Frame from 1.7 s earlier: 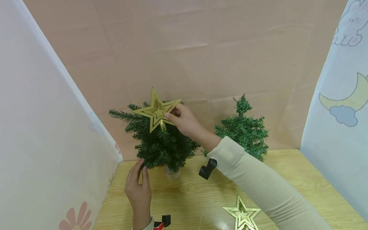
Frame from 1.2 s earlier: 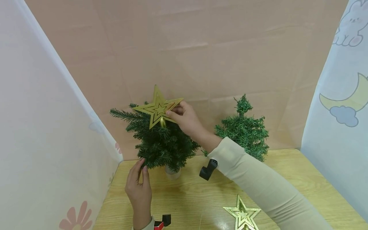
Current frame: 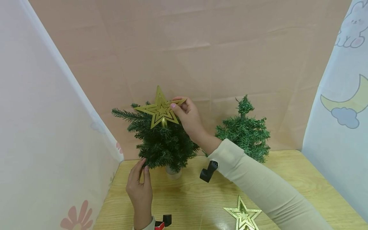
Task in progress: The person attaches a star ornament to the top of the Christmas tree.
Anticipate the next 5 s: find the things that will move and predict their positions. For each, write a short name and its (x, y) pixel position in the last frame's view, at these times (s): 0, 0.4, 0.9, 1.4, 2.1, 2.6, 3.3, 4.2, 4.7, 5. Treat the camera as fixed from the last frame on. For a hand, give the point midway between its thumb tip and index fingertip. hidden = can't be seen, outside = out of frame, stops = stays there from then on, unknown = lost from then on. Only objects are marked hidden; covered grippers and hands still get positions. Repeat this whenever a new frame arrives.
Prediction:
right hand: (174, 102) (174, 104) (174, 104) (174, 105) (173, 106) (173, 107) (174, 107) (175, 108) (173, 113) (171, 113)

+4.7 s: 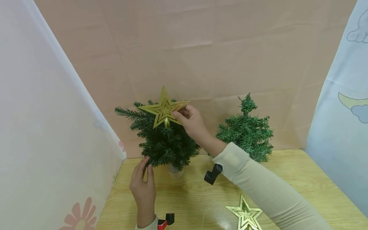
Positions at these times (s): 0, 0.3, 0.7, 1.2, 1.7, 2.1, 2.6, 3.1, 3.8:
right hand: (176, 111) (174, 112) (174, 110) (171, 115) (169, 119) (168, 119) (168, 118) (168, 116) (168, 121)

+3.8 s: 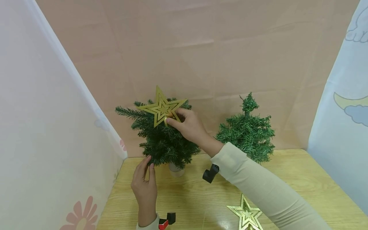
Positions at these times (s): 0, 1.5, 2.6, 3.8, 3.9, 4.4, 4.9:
right hand: (169, 120) (176, 122) (171, 119) (172, 117) (173, 116) (178, 114) (189, 116)

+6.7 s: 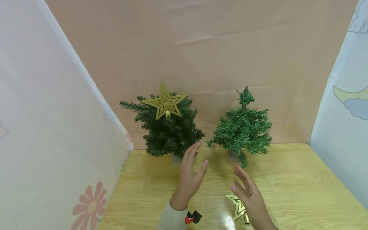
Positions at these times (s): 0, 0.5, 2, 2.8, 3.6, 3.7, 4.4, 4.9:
left hand: (207, 154) (215, 150) (224, 150) (229, 145) (230, 142) stops
right hand: (239, 178) (252, 188) (269, 211) (269, 221) (267, 224) (266, 224) (261, 214) (255, 212)

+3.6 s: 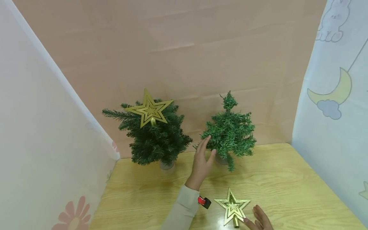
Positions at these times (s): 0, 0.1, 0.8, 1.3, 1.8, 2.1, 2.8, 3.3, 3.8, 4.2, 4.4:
right hand: (256, 225) (255, 225) (250, 215) (244, 214) (239, 215) (239, 216) (243, 220) (246, 220) (248, 218) (249, 217) (251, 216)

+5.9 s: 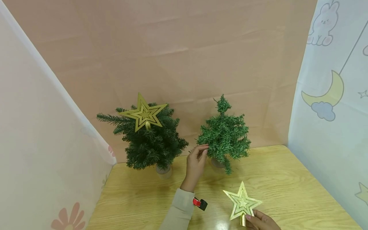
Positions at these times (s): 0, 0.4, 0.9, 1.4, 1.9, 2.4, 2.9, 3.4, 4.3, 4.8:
gold star tree topper: (243, 203) (243, 201) (241, 193) (243, 185) (245, 177) (244, 174) (241, 170) (236, 161) (231, 149) (230, 140)
right hand: (250, 220) (249, 217) (250, 211) (250, 200) (252, 194) (252, 190) (249, 186) (244, 175) (241, 164) (239, 153)

